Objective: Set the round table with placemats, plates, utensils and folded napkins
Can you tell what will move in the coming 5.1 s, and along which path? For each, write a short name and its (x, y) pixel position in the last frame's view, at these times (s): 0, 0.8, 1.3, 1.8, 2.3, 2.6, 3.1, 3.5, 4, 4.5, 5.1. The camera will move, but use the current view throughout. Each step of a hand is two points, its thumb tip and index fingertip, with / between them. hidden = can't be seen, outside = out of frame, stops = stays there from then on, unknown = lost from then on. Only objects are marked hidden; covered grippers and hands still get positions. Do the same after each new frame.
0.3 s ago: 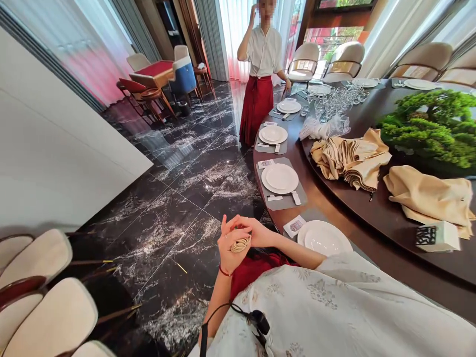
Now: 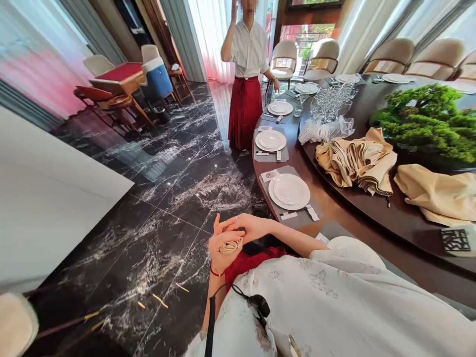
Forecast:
rolled beige napkin: (231, 246) (232, 160) (233, 142) (236, 140) (238, 138) (237, 139) (234, 141) (239, 134) (280, 163) (294, 221) outside
small clear glass tumbler: hidden hidden (291, 124) (290, 142) (293, 146) (293, 147) (294, 152) (285, 139) stops
left hand: (243, 237)/(242, 239) (236, 156)/(237, 160) (241, 149)/(238, 150) unknown
right hand: (232, 249)/(230, 242) (234, 168)/(232, 166) (282, 140)/(282, 139) (285, 141)/(291, 143) (289, 150)/(292, 147) (287, 150)/(293, 148) (289, 155)/(296, 151) (258, 145)/(260, 146) (250, 189)/(259, 191) (245, 231)/(257, 230) outside

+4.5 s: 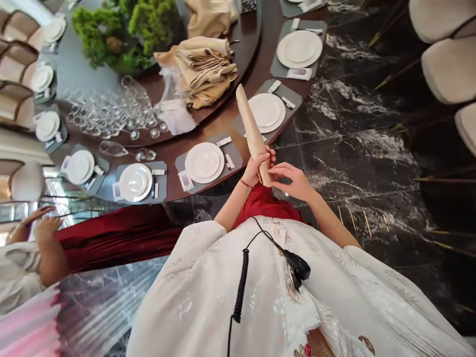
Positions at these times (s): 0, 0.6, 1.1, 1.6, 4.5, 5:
rolled beige napkin: (253, 134) (343, 58) (437, 40) (450, 63) (180, 170) (195, 156)
left hand: (274, 152)/(267, 150) (353, 80)/(342, 91) unknown
right hand: (270, 182)/(265, 171) (340, 112)/(341, 113) (426, 86)/(418, 78) (423, 100)/(408, 100) (200, 197)/(203, 196) (207, 179)/(206, 164)

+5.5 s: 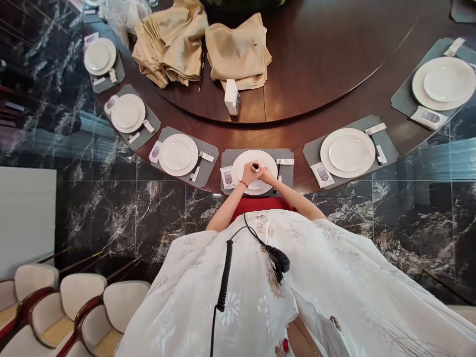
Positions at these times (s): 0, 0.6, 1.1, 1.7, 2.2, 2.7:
rolled beige napkin: (255, 168) (259, 186) (257, 167) (256, 168) stops
left hand: (268, 168)/(261, 171) (235, 191)/(232, 175) (230, 191)/(233, 178) (227, 193)/(230, 180) (268, 168)/(263, 167) (263, 177)/(260, 165)

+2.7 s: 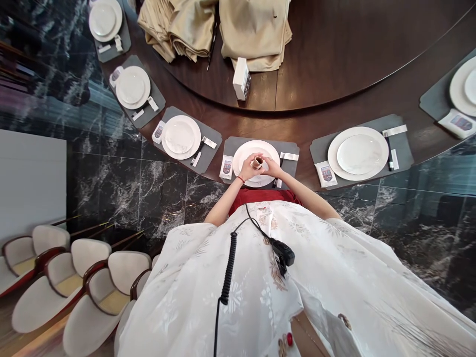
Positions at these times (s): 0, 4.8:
beige satin napkin: (254, 31) (303, 65)
left hand: (264, 169)/(263, 156) (268, 112)/(268, 111)
right hand: (258, 172)/(258, 158) (356, 99)/(341, 96)

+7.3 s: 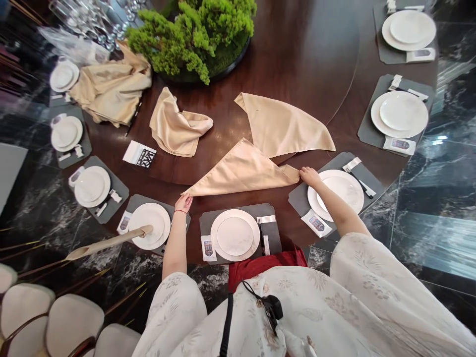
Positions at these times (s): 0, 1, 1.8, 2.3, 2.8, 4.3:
beige satin napkin: (244, 171) (246, 173) (248, 173) (247, 171) (247, 166) (252, 156)
left hand: (191, 193)/(187, 193) (244, 150)/(243, 152) (238, 148)/(239, 146) (239, 147)/(240, 144) (234, 177)/(236, 168) (244, 155)/(246, 155)
right hand: (302, 175)/(299, 177) (243, 146)/(247, 148) (244, 143)/(244, 143) (244, 140)/(244, 136) (265, 182)/(254, 178) (260, 154)/(257, 152)

